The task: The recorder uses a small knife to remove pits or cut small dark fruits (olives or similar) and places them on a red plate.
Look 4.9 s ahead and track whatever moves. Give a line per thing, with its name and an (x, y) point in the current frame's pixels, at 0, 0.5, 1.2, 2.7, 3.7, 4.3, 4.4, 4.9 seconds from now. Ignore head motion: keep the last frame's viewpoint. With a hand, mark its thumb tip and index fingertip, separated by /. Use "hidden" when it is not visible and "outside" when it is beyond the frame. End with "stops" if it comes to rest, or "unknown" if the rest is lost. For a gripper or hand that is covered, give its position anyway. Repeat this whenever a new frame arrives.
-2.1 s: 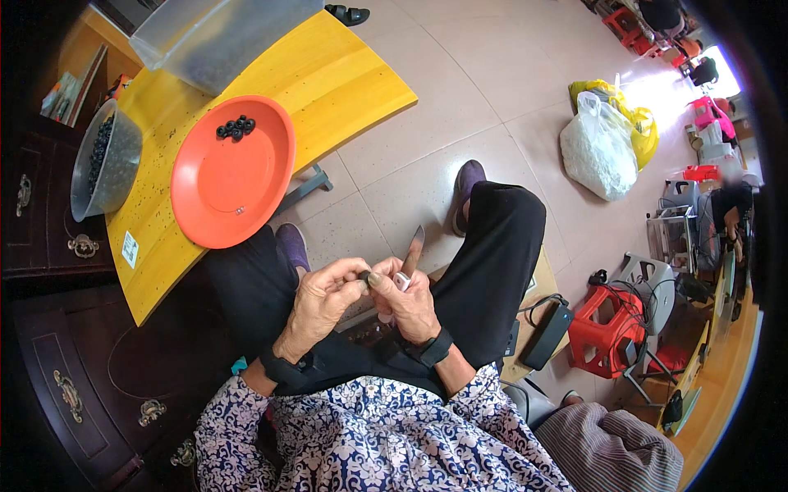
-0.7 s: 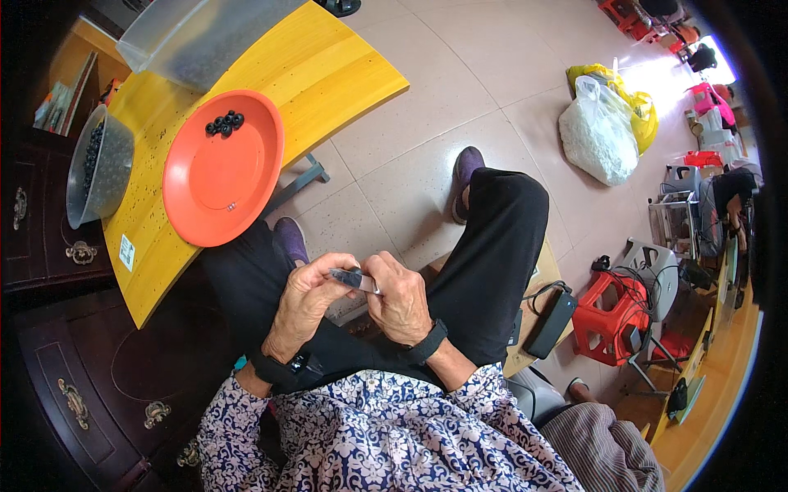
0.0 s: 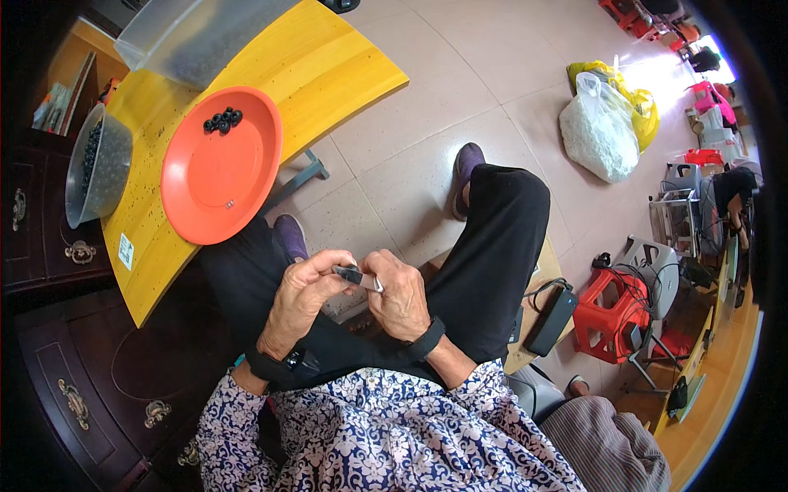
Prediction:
small knife with white handle: (364, 280) (403, 255) (411, 250) (412, 252) (404, 267) (372, 285) (364, 289) (372, 272)
small dark olive: (351, 269) (351, 271) (358, 271) (353, 295) (354, 289) (352, 276) stops
left hand: (347, 279)/(353, 265) (348, 278)/(355, 262) (355, 279)/(360, 262) (347, 300)/(362, 290) (346, 289)/(363, 280) (345, 282)/(358, 271) (344, 283)/(357, 271) (349, 288)/(356, 274)
right hand: (372, 279)/(366, 269) (365, 266)/(360, 273) (372, 263)/(371, 279) (377, 266)/(365, 265) (361, 285)/(352, 278) (375, 280)/(373, 277) (372, 283)/(371, 280) unknown

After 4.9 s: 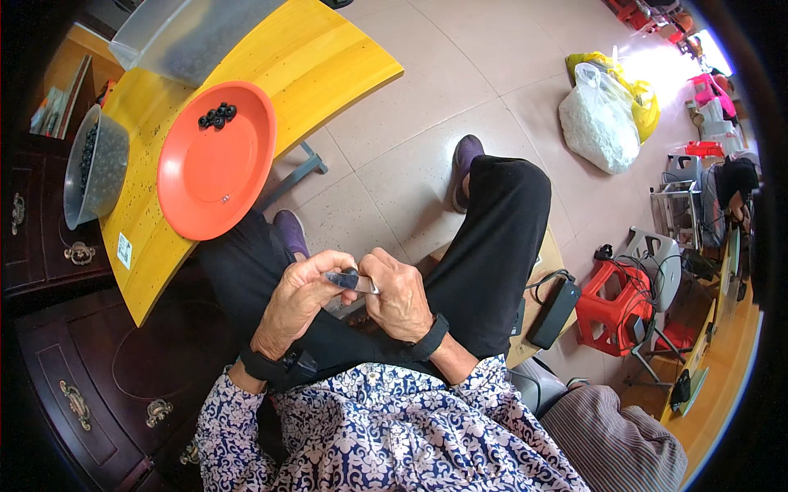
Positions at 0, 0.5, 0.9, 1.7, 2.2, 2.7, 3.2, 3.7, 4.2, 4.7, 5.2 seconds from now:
small knife with white handle: (371, 264) (378, 248) (409, 248) (406, 260) (422, 252) (409, 239) (412, 239) (402, 253) (404, 250) (410, 250) (382, 273)
small dark olive: (350, 273) (357, 297) (349, 279) (347, 282) hidden hidden hidden hidden hidden hidden hidden
small dark olive: (204, 122) (204, 122) (204, 122) (204, 122) (204, 122) (204, 122) (203, 123) (332, 277) (349, 271) (352, 269) (343, 267)
left hand: (347, 281)/(355, 267) (351, 295)/(359, 294) (342, 279)/(358, 275) (335, 279)/(360, 269) (141, 222)/(157, 209) (180, 123)/(186, 115) (202, 134)/(203, 128) (332, 286)/(336, 266) (349, 281)/(348, 263) (351, 279)/(353, 261) (342, 274)/(347, 255)

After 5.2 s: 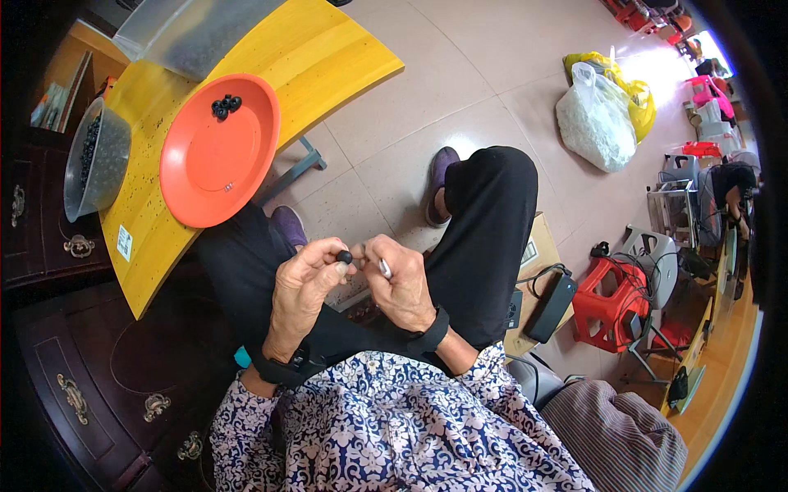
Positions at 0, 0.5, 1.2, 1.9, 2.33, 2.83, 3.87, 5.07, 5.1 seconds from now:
small knife with white handle: (382, 264) (352, 274) (351, 274) (409, 244) (405, 242) (413, 236) (408, 236) stops
small dark olive: (343, 257) (345, 262) (345, 263) (349, 272) (356, 272) (115, 202) hidden hidden hidden
small dark olive: hidden hidden hidden hidden hidden hidden (221, 130) (354, 257) (354, 257)
left hand: (342, 265)/(347, 246) (345, 272)/(348, 254) (345, 275)/(349, 255) (345, 276)/(356, 264) (353, 278)/(363, 263) (123, 211)/(128, 190) (214, 143)/(223, 134) (351, 267)/(352, 248) (351, 267)/(352, 247)
right hand: (366, 260)/(366, 259) (365, 269)/(361, 265) (364, 271)/(360, 264) (369, 261)/(358, 256) (365, 258)/(355, 254) (387, 243)/(381, 243) (381, 247)/(371, 246) (366, 248)/(362, 257) (366, 248)/(362, 257)

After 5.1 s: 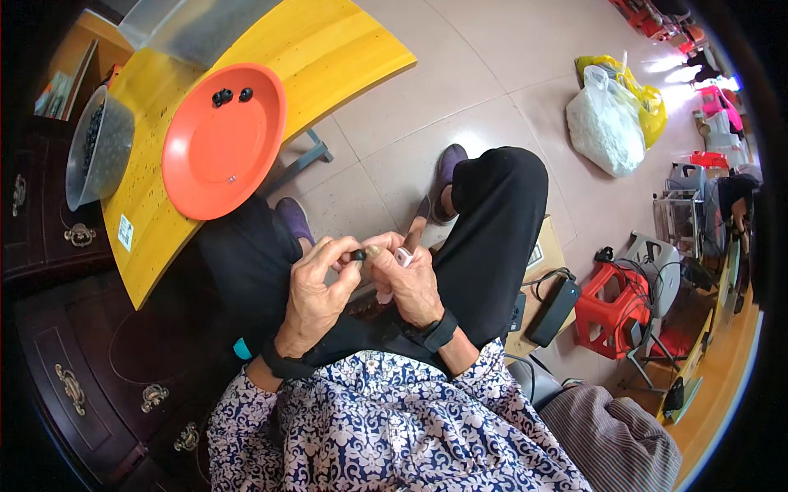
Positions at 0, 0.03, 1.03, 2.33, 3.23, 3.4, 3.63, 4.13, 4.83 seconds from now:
small knife with white handle: (412, 237) (412, 238) (394, 262) (358, 269) (409, 237) (407, 240) (405, 236) (393, 254) (359, 266)
left hand: (354, 265)/(356, 245) (354, 264)/(357, 245) (350, 260)/(356, 240) (353, 269)/(358, 251) (346, 275)/(358, 262) (348, 274)/(357, 262) (353, 272)/(366, 260) (343, 259)/(357, 249) (346, 261)/(358, 252)
right hand: (371, 246)/(366, 255) (370, 246)/(366, 254) (377, 258)/(372, 252) (374, 267)/(371, 259) (374, 255)/(363, 255) (366, 263)/(362, 256) (366, 261)/(365, 250) (373, 258)/(366, 248) (366, 266)/(365, 257)

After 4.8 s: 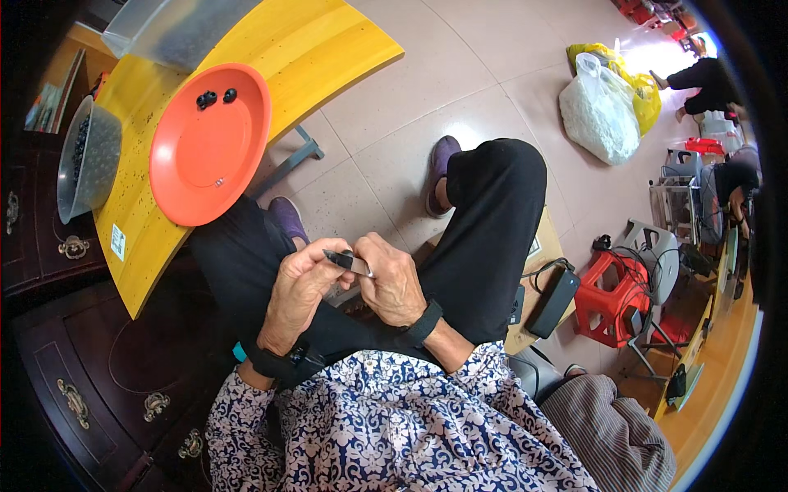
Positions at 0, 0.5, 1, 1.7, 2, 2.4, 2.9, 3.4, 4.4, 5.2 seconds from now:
small knife with white handle: (353, 264) (375, 242) (402, 239) (404, 228) (411, 233) (402, 227) (403, 227) (397, 225) (373, 207) (391, 209)
small dark olive: (346, 256) (357, 276) (349, 266) (352, 268) (263, 249) hidden hidden hidden hidden hidden
small dark olive: (202, 102) (202, 102) (202, 102) (202, 102) (202, 102) (202, 102) (203, 126) (206, 157) (307, 234) (326, 231)
left hand: (339, 260)/(351, 250) (348, 276)/(360, 269) (344, 267)/(358, 261) (346, 271)/(361, 264) (248, 258)/(261, 241) (58, 163)/(60, 153) (202, 111)/(206, 96) (217, 170)/(215, 159) (313, 248)/(310, 227) (325, 242)/(324, 221)
right hand: (360, 264)/(358, 255) (371, 253)/(366, 249) (363, 257)/(353, 254) (368, 241)/(357, 238) (375, 233)/(373, 235) (373, 235)/(369, 237) (375, 239)/(370, 239) (360, 237)/(352, 237) (333, 221)/(329, 232) (343, 217)/(335, 229)

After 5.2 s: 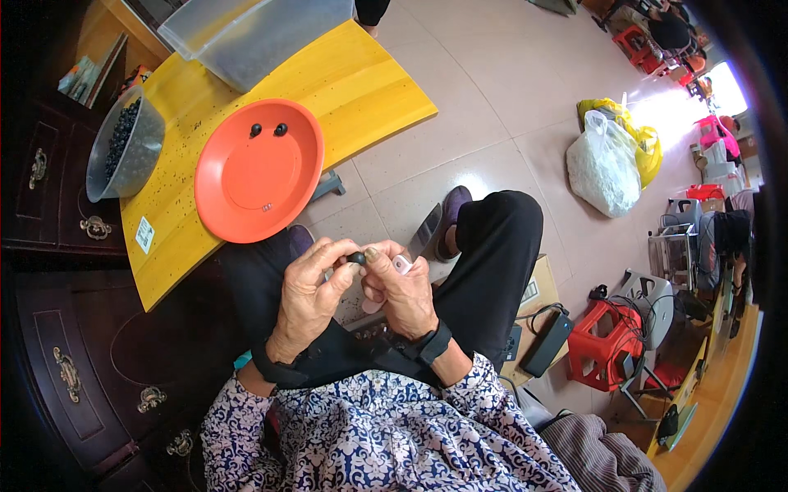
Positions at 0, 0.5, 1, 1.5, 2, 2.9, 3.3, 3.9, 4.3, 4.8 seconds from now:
small knife with white handle: (414, 246) (359, 275) (356, 278) (353, 279) (418, 254) (402, 251) (401, 251) (410, 243) (404, 253) (392, 278)
small dark olive: (357, 258) (355, 261) (357, 266) (356, 267) (361, 275) hidden hidden hidden hidden hidden
small dark olive: (255, 130) (255, 130) (255, 130) (255, 130) (255, 130) (255, 130) (257, 123) (310, 235) (349, 277) (344, 269)
left hand: (354, 268)/(355, 250) (350, 272)/(358, 254) (355, 274)/(362, 258) (353, 274)/(362, 267) (355, 279)/(369, 271) (107, 139)/(111, 134) (262, 130)/(265, 125) (303, 249)/(310, 228) (352, 288)/(346, 263) (345, 277)/(352, 264)
right hand: (372, 249)/(363, 258) (375, 272)/(371, 264) (372, 274)/(371, 266) (378, 265)/(377, 260) (374, 270)/(367, 259) (374, 260)/(369, 260) (374, 264)/(369, 263) (370, 255)/(359, 254) (362, 268)/(355, 272) (371, 271)/(369, 269)

